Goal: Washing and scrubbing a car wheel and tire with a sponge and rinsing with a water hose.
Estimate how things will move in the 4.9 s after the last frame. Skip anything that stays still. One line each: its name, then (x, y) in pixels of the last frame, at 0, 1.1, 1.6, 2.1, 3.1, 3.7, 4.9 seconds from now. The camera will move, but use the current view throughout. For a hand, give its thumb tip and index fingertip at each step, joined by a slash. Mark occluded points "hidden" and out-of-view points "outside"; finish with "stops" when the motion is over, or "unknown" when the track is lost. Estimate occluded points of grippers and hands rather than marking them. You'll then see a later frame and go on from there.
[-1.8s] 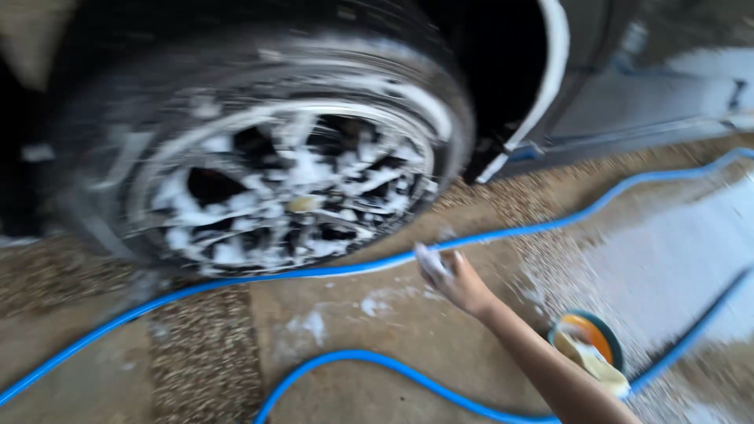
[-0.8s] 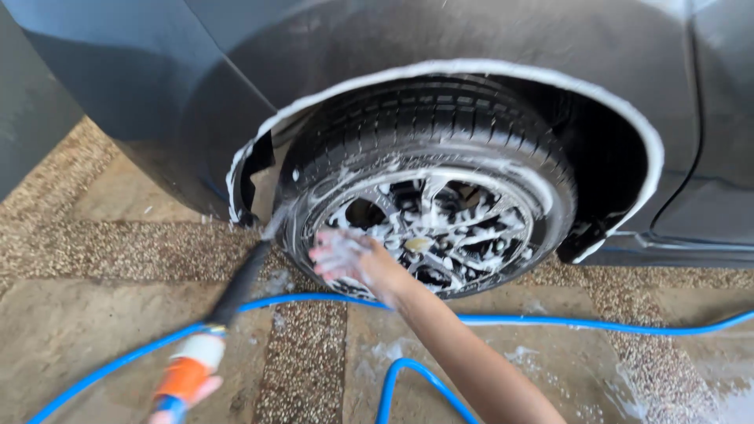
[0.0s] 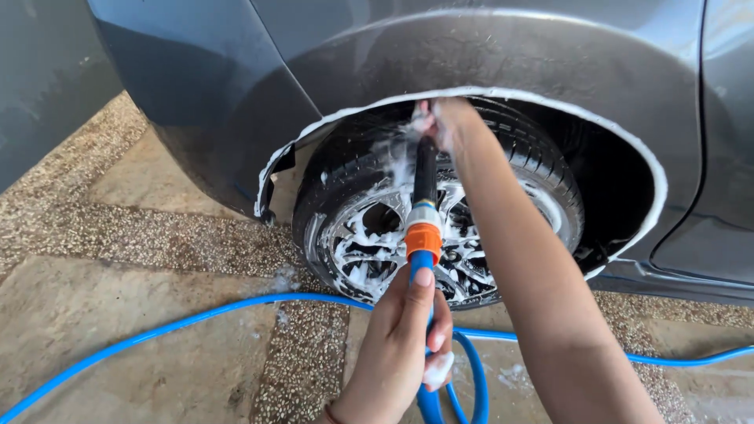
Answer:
blue water hose with black and orange spray nozzle: (423, 219) (562, 164) (470, 186) (666, 200) (714, 267) (647, 217) (494, 224)
left hand: (423, 272)/(446, 279) (441, 132)/(444, 110) (312, 151)/(317, 136) (500, 116)/(477, 85) (529, 117)/(518, 111) (477, 98)/(484, 85) (295, 176)/(283, 169)
right hand: (427, 90)/(423, 99) (525, 140)/(508, 140) (438, 172)/(432, 165) (629, 165)/(620, 157) (684, 232)/(676, 220) (621, 186)/(616, 167) (459, 200)/(458, 179)

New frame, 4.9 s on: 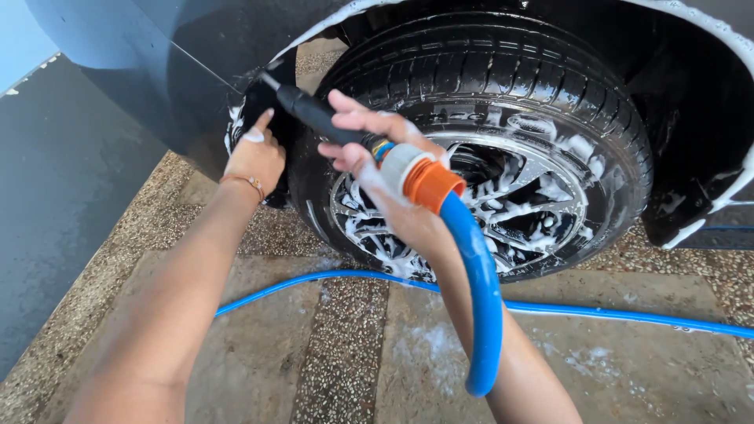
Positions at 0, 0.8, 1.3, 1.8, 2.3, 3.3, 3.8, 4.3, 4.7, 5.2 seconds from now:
blue water hose with black and orange spray nozzle: (403, 168) (354, 224) (354, 258) (380, 250) (344, 226) (370, 172) (372, 116) (372, 167) (415, 233) (417, 273)
left hand: (271, 160)/(263, 155) (260, 187)/(262, 155) (275, 218)/(283, 193) (283, 207)/(280, 196) (283, 171)/(278, 145) (253, 157)/(250, 133) (257, 184)/(259, 163) (243, 156)/(256, 147) (287, 198)/(283, 193) (310, 222)/(287, 214)
right hand: (347, 146)/(342, 122) (312, 218)/(301, 202) (322, 256)/(308, 240) (345, 232)/(339, 220) (308, 219)/(300, 203) (329, 162)/(319, 146) (336, 111)/(327, 94) (326, 172)/(323, 142) (365, 230)/(362, 199) (390, 279)/(381, 253)

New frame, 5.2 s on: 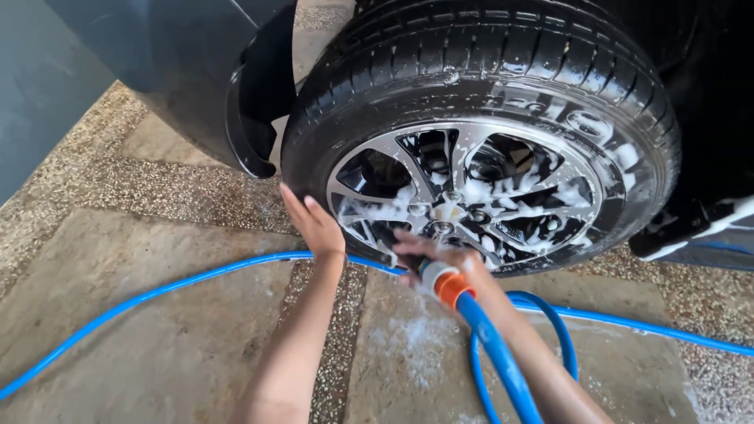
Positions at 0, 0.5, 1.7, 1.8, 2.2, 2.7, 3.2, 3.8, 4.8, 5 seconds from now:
blue water hose with black and orange spray nozzle: (437, 276) (461, 298) (473, 322) (498, 304) (520, 314) (550, 308) (579, 291) (545, 203) outside outside
left hand: (310, 200)/(284, 187) (371, 237)/(384, 240) (374, 212)/(374, 217) (377, 215)/(380, 219) (393, 221)/(399, 224) (390, 201)/(401, 205) (369, 203)/(386, 209) (349, 197)/(369, 200) (383, 227)/(403, 235) (399, 234)/(418, 244)
right hand: (406, 278)/(400, 249) (432, 298)/(424, 269) (440, 313)/(434, 281) (455, 296)/(455, 266) (484, 306)/(482, 275) (495, 289)/(498, 262) (502, 266)/(504, 237) (455, 196)/(463, 157) (647, 205)/(658, 163) (668, 250)/(677, 210)

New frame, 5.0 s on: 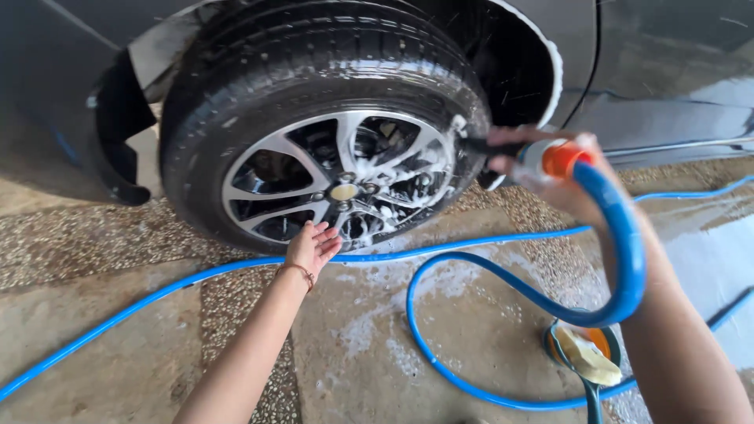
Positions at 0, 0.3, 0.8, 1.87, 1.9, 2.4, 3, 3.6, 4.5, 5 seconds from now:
blue water hose with black and orange spray nozzle: (542, 158) (585, 158) (569, 194) (688, 178) (689, 176) (678, 119) (408, 103) (258, 192) (610, 173) (548, 209)
left hand: (310, 221)/(328, 224) (328, 224)/(345, 229) (352, 238)/(367, 245) (349, 275)/(366, 280) (348, 275)/(365, 280) (331, 267)/(350, 269) (277, 273)/(299, 269) (257, 277)/(280, 270) (290, 277)/(310, 277) (335, 283)/(351, 286)
right hand: (498, 165)/(496, 140) (527, 175)/(526, 153) (557, 186)/(541, 176) (630, 149)/(637, 132) (629, 147)/(637, 128) (572, 96)/(587, 60) (332, 109)/(310, 62) (212, 206)/(176, 168) (571, 172)/(576, 149) (534, 203)/(535, 187)

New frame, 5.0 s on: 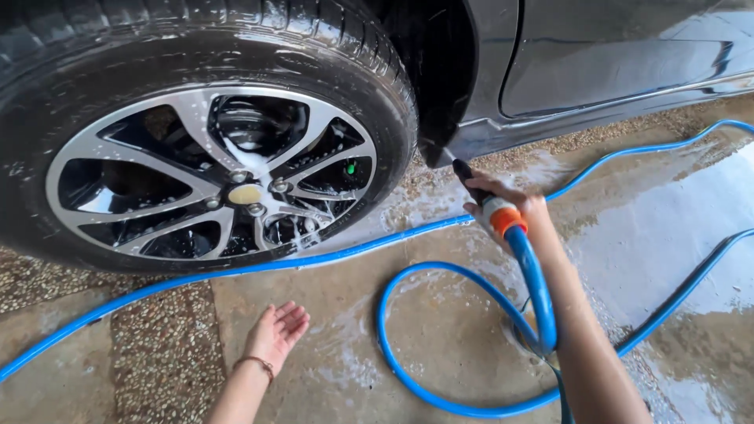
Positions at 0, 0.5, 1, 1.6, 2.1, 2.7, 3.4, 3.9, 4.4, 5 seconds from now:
blue water hose with black and orange spray nozzle: (496, 208) (514, 206) (486, 199) (466, 218) (407, 278) (381, 294) (337, 338) (272, 359) (287, 387) (255, 382)
left hand: (272, 306)/(293, 306) (314, 305)/(334, 307) (314, 308)/(335, 309) (307, 289)/(329, 288) (308, 297)/(329, 296) (305, 309)/(326, 306) (271, 237)/(284, 245) (289, 390)/(308, 390) outside outside/(295, 416)
right hand: (479, 202)/(479, 182) (478, 198)/(482, 173) (464, 183)/(471, 157) (443, 239)/(437, 226) (397, 279)/(390, 264) (359, 295)/(354, 273) (316, 340)/(297, 313) (284, 299)/(280, 280) (248, 224)/(244, 224) (249, 328)/(210, 297)

